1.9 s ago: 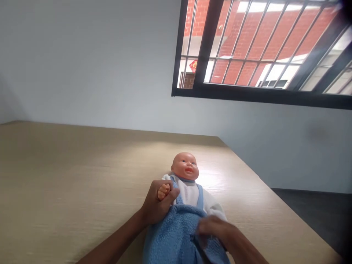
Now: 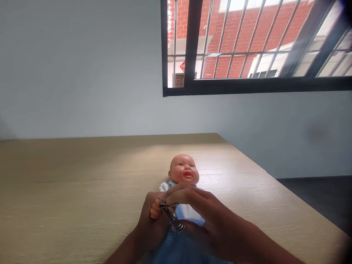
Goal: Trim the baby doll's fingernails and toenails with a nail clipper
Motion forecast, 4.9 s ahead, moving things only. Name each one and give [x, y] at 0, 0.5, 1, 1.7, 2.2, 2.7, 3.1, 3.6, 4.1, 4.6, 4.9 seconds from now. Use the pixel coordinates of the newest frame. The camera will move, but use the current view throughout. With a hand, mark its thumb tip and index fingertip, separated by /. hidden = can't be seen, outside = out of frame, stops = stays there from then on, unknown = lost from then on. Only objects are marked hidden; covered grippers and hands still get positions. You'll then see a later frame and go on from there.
baby doll in blue overalls: [184, 236] [184, 242] [186, 242] [185, 236] [183, 241] [181, 241] [179, 240] [177, 238] [180, 222] [176, 245] [178, 229]
metal nail clipper: [171, 216] [171, 220] [172, 222] [175, 213] [173, 218] [175, 212] [171, 225] [162, 219] [157, 218] [159, 224] [158, 222]
left hand: [175, 200]/[161, 217] [182, 206]/[165, 219] [178, 206]/[163, 217] [175, 207]/[160, 216] [173, 209]/[160, 215] unknown
right hand: [181, 218]/[166, 210] [178, 222]/[164, 235] [181, 222]/[164, 218] [185, 209]/[174, 218] [184, 206]/[175, 221] [186, 209]/[175, 222] [180, 213]/[169, 223] [178, 226]/[173, 236] [164, 257]/[160, 263] [175, 227]/[169, 243] [173, 234]/[170, 251]

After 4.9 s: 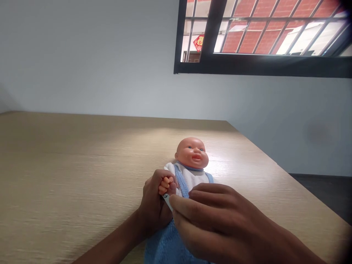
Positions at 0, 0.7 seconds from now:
baby doll in blue overalls: [186, 209] [198, 216]
metal nail clipper: [168, 202] [260, 174]
left hand: [173, 181]/[175, 182] [178, 212]/[176, 205]
right hand: [187, 216]/[181, 230] [241, 184]/[252, 169]

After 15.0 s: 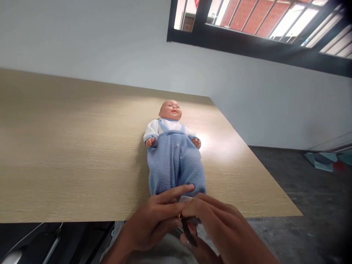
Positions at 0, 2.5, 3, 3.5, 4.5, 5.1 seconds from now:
metal nail clipper: hidden hidden [206, 237] [196, 214] [190, 208] [191, 218]
left hand: [181, 219]/[198, 206] [174, 224]/[189, 212] [172, 212]/[176, 212] [166, 199]/[172, 193] [172, 176]/[174, 175] [174, 189]/[176, 170]

